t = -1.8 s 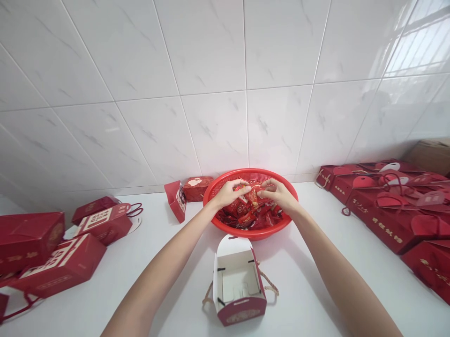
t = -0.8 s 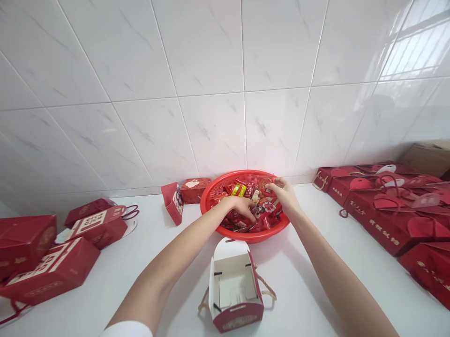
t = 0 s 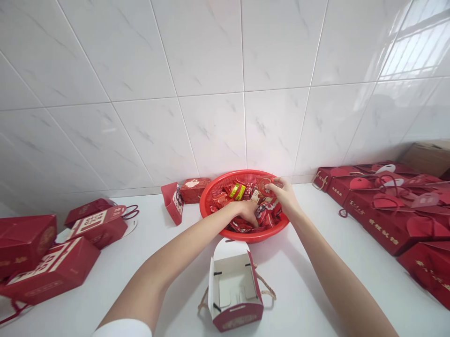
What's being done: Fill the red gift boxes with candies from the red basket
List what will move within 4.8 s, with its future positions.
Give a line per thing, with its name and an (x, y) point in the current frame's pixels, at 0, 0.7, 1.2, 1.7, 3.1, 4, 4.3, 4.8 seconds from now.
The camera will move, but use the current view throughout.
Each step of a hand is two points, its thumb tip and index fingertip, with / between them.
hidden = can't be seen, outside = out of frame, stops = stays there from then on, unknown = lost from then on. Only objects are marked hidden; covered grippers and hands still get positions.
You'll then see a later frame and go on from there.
left hand: (256, 230)/(259, 217) (254, 227)/(255, 217) (244, 208)/(250, 199) (247, 198)/(248, 187) (253, 197)/(250, 192) (244, 208)/(245, 203) (238, 209)/(249, 205) (238, 192)/(248, 188)
right hand: (266, 185)/(269, 182) (265, 185)/(269, 183) (265, 185)/(269, 181) (260, 185)/(263, 184) (258, 196)/(260, 185) (260, 189)/(264, 181) stops

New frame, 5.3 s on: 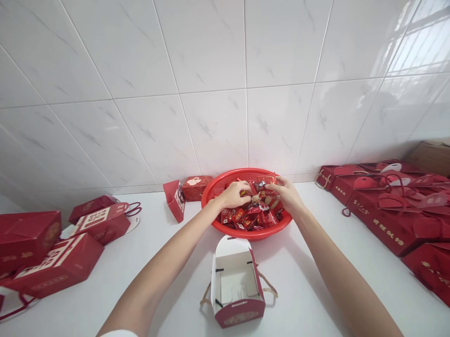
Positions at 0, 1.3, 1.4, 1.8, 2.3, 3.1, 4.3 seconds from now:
handful of red wrapped candies: (267, 190) (265, 191) (263, 192) (250, 200) (252, 204) (240, 229) (233, 292)
left hand: (248, 197)/(253, 199) (244, 203)/(248, 198) (244, 202)/(248, 198) (236, 203)/(246, 195) (238, 209)/(246, 189) (227, 235)/(234, 214) (198, 295)/(216, 265)
right hand: (264, 185)/(267, 180) (259, 190)/(260, 185) (257, 191)/(258, 187) (244, 195)/(247, 192) (245, 209)/(251, 194) (229, 253)/(234, 216) (240, 273)/(234, 254)

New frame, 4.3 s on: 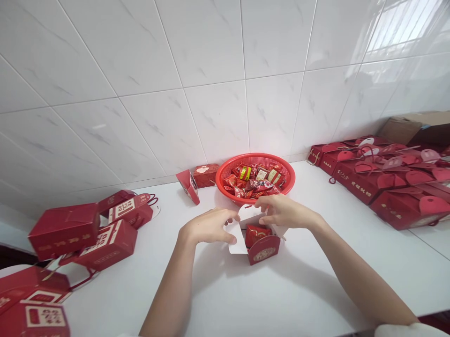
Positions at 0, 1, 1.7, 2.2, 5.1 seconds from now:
red gift box with tan rope handles: (259, 240) (259, 242) (261, 248) (263, 245) hidden
left hand: (233, 239)/(239, 223) (254, 227)/(259, 212) (257, 252)/(255, 242) (259, 247)/(262, 229) (70, 236)/(55, 239)
right hand: (261, 221)/(253, 212) (274, 254)/(268, 253) (275, 231)/(267, 228) (276, 238)/(283, 233) unknown

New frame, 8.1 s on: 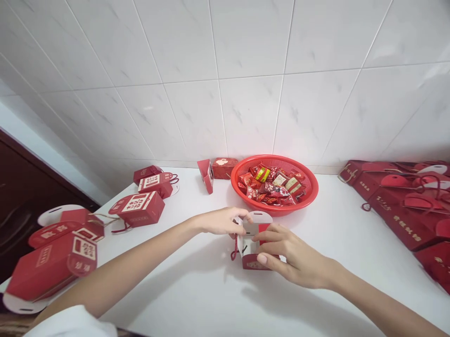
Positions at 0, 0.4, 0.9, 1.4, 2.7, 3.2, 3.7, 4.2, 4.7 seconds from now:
red gift box with red cord handles: (256, 244) (256, 245) (260, 249) (265, 244) (266, 236) stops
handful of red and brown wrapped candies: hidden hidden hidden hidden (274, 172) (277, 171) (292, 165) (299, 164) (296, 168)
left hand: (246, 235)/(253, 226) (233, 248)/(252, 214) (245, 260)/(254, 219) (249, 248)/(254, 213) (276, 176)/(270, 181) (281, 167)/(279, 171) (270, 190)/(273, 184) (273, 188)/(277, 187) (276, 178)/(275, 180)
right hand: (258, 257)/(258, 270) (272, 236)/(272, 248) (278, 229)/(282, 244) (280, 265)/(275, 231) (274, 178)/(275, 179) (276, 173)/(277, 179) (288, 166)/(291, 168) (295, 163)/(297, 165) (290, 165)/(292, 167)

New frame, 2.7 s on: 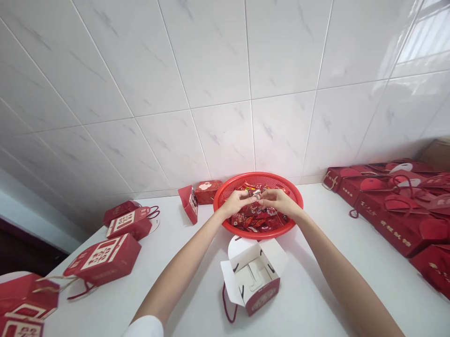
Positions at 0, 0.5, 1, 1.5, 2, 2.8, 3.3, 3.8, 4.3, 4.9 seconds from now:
handful of red and brown wrapped candies: (257, 195) (259, 194) (274, 185) (281, 183) (278, 187) (273, 182) (275, 184) (283, 185) stops
left hand: (259, 199)/(255, 203) (262, 189)/(262, 193) (257, 214)/(260, 205) (260, 210)/(265, 207) (259, 202)/(260, 202) (258, 201)/(258, 199) (258, 218)/(259, 219) (260, 214)/(255, 215) (256, 199)/(251, 200) (274, 209)/(268, 202)
right hand: (257, 201)/(260, 201) (257, 198)/(260, 202) (270, 187)/(274, 187) (276, 183)/(279, 184) (272, 185)/(275, 186) (271, 179)/(270, 179) (271, 185)/(271, 182) (277, 188)/(282, 177) (280, 188)/(279, 183) (279, 189)/(280, 186)

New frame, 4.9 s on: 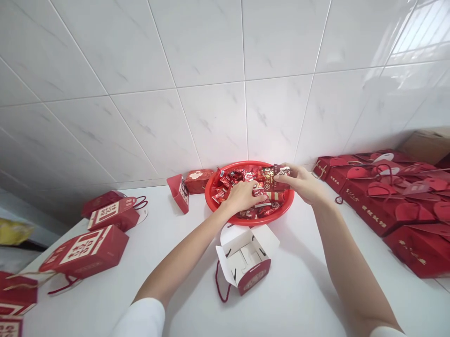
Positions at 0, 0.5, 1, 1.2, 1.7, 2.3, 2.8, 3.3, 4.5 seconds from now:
red gift box with red cord handles: (246, 260) (246, 260) (246, 260) (246, 260) (246, 260) (246, 265) (246, 264) (247, 265) (250, 277)
handful of red and brown wrapped candies: (275, 175) (268, 179) (268, 179) (269, 178) (269, 197) (244, 267) (244, 267) (244, 267) hidden
left hand: (266, 197)/(260, 190) (259, 190)/(253, 169) (249, 197)/(253, 185) (251, 205)/(254, 204) (232, 234)/(233, 233) (222, 261)/(232, 250) (221, 264)/(232, 247) (226, 287)/(233, 261) (238, 271)/(231, 277)
right hand: (272, 176)/(273, 174) (268, 178)/(267, 174) (267, 177)/(268, 172) (269, 176)/(270, 172) (264, 201)/(260, 190) (253, 238)/(243, 242) (251, 239)/(241, 233) (267, 263)/(275, 247) (268, 286)/(267, 276)

